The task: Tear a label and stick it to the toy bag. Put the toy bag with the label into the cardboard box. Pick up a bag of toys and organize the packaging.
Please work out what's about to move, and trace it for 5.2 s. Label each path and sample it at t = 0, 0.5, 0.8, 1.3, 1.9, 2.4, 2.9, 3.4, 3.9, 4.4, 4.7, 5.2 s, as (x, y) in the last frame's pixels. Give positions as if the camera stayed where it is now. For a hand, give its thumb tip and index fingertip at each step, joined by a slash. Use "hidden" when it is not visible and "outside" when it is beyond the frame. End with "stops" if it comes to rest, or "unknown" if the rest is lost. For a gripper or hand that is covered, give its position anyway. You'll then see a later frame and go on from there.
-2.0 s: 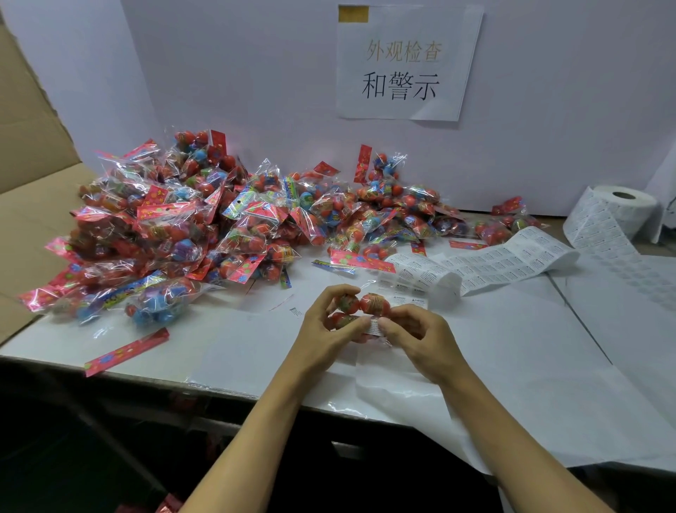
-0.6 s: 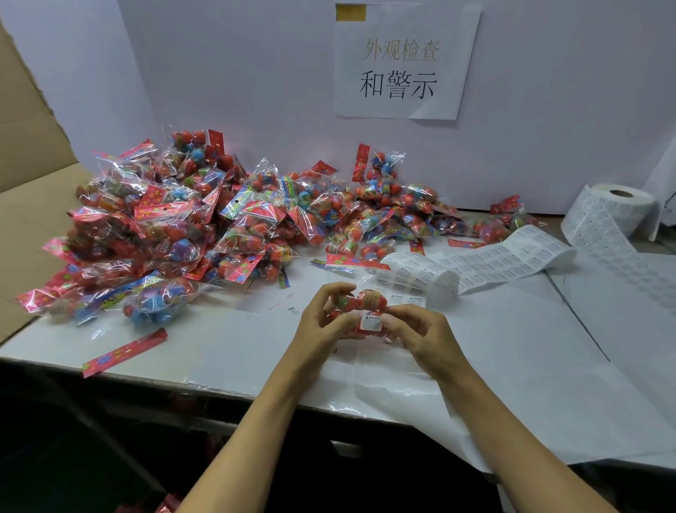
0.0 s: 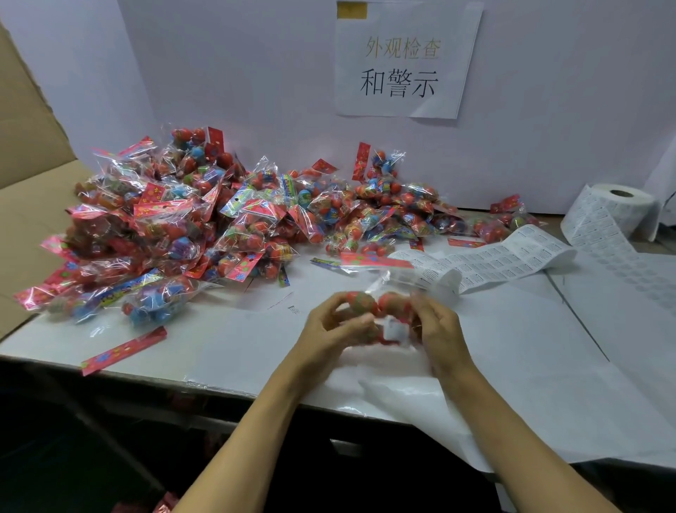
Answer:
toy bag with red header: (377, 307) (424, 290) (433, 305) (599, 400) hidden hidden hidden hidden hidden hidden hidden hidden
toy bag with blue-green header: (340, 248) (340, 248) (340, 248) (340, 248) (340, 248) (340, 248) (335, 260) (345, 283) (366, 297) (357, 294) (375, 307) (373, 321)
small white label: (394, 330) (424, 319) (428, 337) (639, 444) hidden hidden hidden hidden hidden hidden hidden hidden
left hand: (374, 321)/(371, 302) (394, 328)/(383, 302) (406, 335)/(402, 339) (468, 362)/(478, 365) (384, 316)/(393, 313) (346, 310)/(348, 309) (357, 294)/(345, 275) (342, 281)/(338, 293) (362, 288)/(350, 264) (346, 280)/(350, 284) (370, 290)/(372, 295) (365, 302)/(360, 297)
right hand: (413, 289)/(395, 308) (436, 282)/(435, 286) (450, 306)/(445, 308) (649, 376)/(641, 378) (536, 306)/(532, 312) (376, 315)/(377, 309) (382, 312)/(380, 311) (373, 318)/(378, 285) (370, 308)/(372, 294) (399, 280)/(377, 301) (388, 290)/(376, 307) (382, 304)/(377, 314)

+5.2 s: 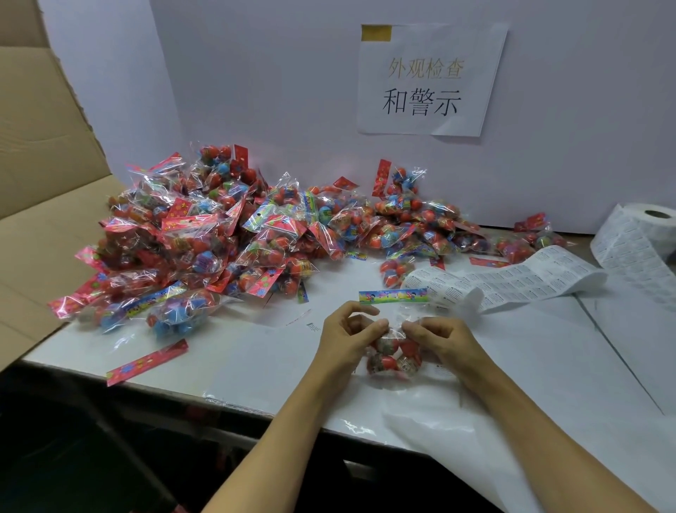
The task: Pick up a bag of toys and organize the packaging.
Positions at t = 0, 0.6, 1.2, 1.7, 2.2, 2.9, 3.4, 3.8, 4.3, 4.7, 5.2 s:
toy bag with blue-green header: (394, 343) (401, 340) (390, 320) (392, 304) (395, 304) (402, 312) (399, 305) (395, 305) (396, 306) (398, 303) (401, 300)
left hand: (386, 322)/(380, 317) (399, 325)/(395, 322) (383, 313)/(374, 302) (381, 314)/(371, 301) (377, 315)/(379, 307) (386, 324)/(393, 314) (385, 320)/(375, 295) (384, 320)/(374, 294) (385, 322)/(376, 289) (400, 333)/(378, 297) (395, 337)/(382, 296)
right hand: (403, 326)/(397, 336) (406, 322)/(402, 329) (403, 327)/(399, 332) (410, 326)/(404, 312) (412, 324)/(409, 310) (421, 316)/(415, 307) (413, 324)/(416, 306) (415, 325)/(409, 312) (417, 315)/(404, 321) (424, 309)/(410, 317) (403, 330)/(400, 322)

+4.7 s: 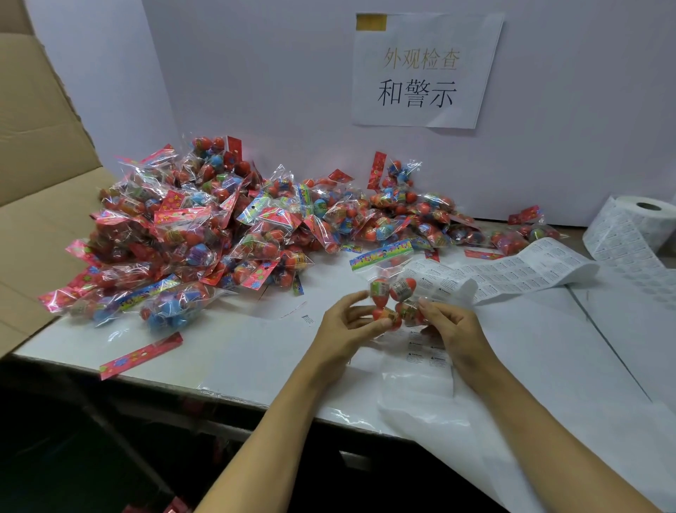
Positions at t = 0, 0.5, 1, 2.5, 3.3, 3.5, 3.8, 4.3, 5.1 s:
toy bag with blue-green header: (393, 294) (395, 291) (403, 294) (396, 293) (391, 306) (391, 306) (397, 310) (389, 345) (400, 345)
left hand: (394, 325)/(373, 289) (390, 328)/(377, 288) (395, 326)/(392, 309) (382, 324)/(377, 314) (377, 301)/(385, 306) (379, 303)/(381, 309) (389, 321)/(391, 314) (384, 314)/(390, 324) (389, 321)/(389, 315)
right hand: (419, 300)/(404, 308) (398, 321)/(395, 314) (397, 327)/(393, 318) (414, 311)/(430, 316) (408, 323)/(416, 319) (417, 307)/(415, 316) (421, 302)/(406, 310) (400, 318)/(396, 332) (404, 319)/(404, 330)

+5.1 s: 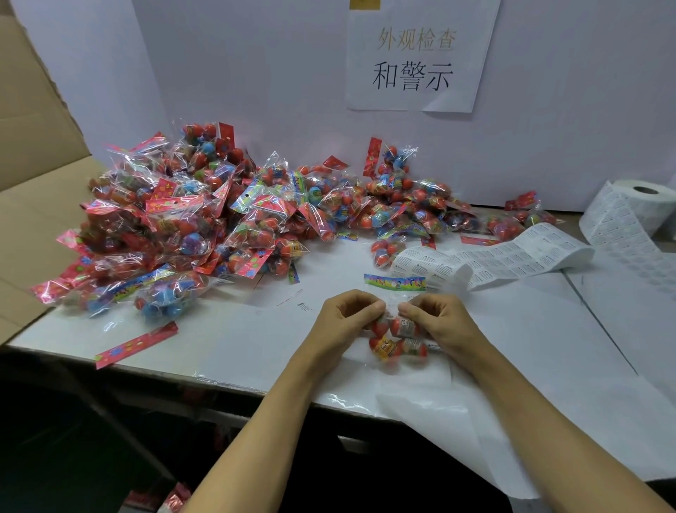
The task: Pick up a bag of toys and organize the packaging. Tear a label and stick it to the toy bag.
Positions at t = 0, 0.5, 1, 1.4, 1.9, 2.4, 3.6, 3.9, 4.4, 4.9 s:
toy bag with blue-green header: (395, 330) (371, 294) (343, 286) (343, 286) (343, 286) (343, 286) (343, 286) (343, 286) (346, 290) (397, 307)
small white label: hidden hidden hidden hidden (387, 319) (390, 316) (398, 303) (399, 286) (424, 270) (449, 253)
left hand: (385, 307)/(384, 301) (355, 294)/(335, 272) (409, 341)/(384, 327) (394, 327)/(391, 318) (385, 320)/(378, 298) (386, 326)/(380, 293) (395, 326)/(397, 309) (389, 324)/(394, 304) (353, 301)/(337, 282) (394, 321)/(372, 283)
right hand: (399, 305)/(400, 316) (436, 275)/(423, 282) (427, 288)/(420, 286) (397, 313)/(393, 304) (391, 322)/(391, 313) (393, 320)/(392, 315) (396, 310)/(401, 306) (402, 298)/(398, 295) (413, 295)/(415, 280) (409, 298)/(443, 255)

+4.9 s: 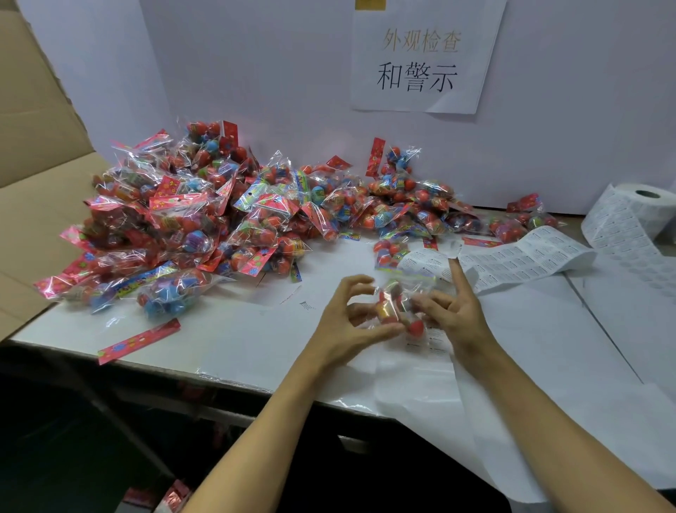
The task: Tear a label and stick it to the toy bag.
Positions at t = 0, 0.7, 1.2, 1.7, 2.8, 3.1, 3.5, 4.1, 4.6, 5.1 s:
toy bag with blue-green header: (400, 307) (383, 324) (402, 311) (365, 285) (372, 286) (372, 286) (375, 283) (371, 285) (374, 286) (363, 287)
small white label: (452, 254) (430, 256) (450, 257) (422, 280) (396, 307) (393, 310) (391, 311) (390, 308) (388, 316) (382, 315)
left hand: (396, 321)/(375, 283) (380, 301)/(379, 309) (407, 330)/(393, 310) (374, 301)/(363, 281) (390, 314)/(385, 301) (383, 315)/(382, 302) (378, 314)/(382, 304) (375, 306)/(380, 300) (376, 307)/(389, 294) (364, 300)/(376, 285)
right hand: (412, 298)/(446, 255) (402, 308)/(424, 265) (417, 300)/(441, 265) (426, 290)/(425, 289) (399, 313)/(396, 318) (397, 314)/(395, 318) (397, 310)/(394, 320) (394, 309)/(397, 304) (392, 320)/(398, 319) (390, 322)/(393, 321)

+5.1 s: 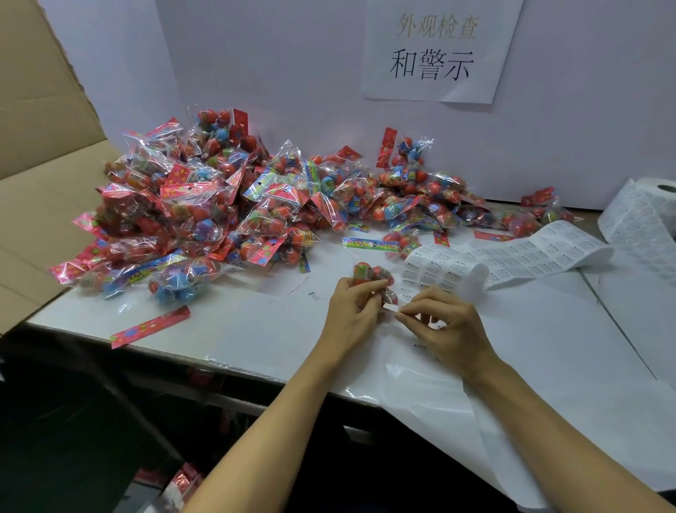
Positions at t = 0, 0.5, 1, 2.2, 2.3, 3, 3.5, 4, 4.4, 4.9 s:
toy bag with blue-green header: (373, 278) (380, 278) (387, 282) (383, 286) (383, 286) (380, 284) (383, 285) (383, 286) (392, 312) (402, 307)
small white label: (391, 307) (405, 299) (402, 305) (397, 306) (397, 307) (394, 304) (399, 307) (398, 307) (405, 334) (411, 332)
left hand: (372, 292)/(386, 277) (382, 300)/(400, 281) (399, 306)/(405, 283) (394, 297)/(361, 243) (389, 295)/(363, 243) (392, 303)/(357, 247) (397, 300)/(362, 246) (393, 305)/(363, 245) (387, 289)/(391, 287) (400, 297)/(391, 279)
right hand: (399, 314)/(401, 313) (410, 304)/(414, 302) (407, 306)/(411, 303) (403, 302)/(399, 312) (404, 302)/(400, 314) (405, 306)/(398, 308) (406, 300)/(399, 310) (402, 308)/(401, 313) (407, 298)/(399, 304) (414, 295)/(404, 297)

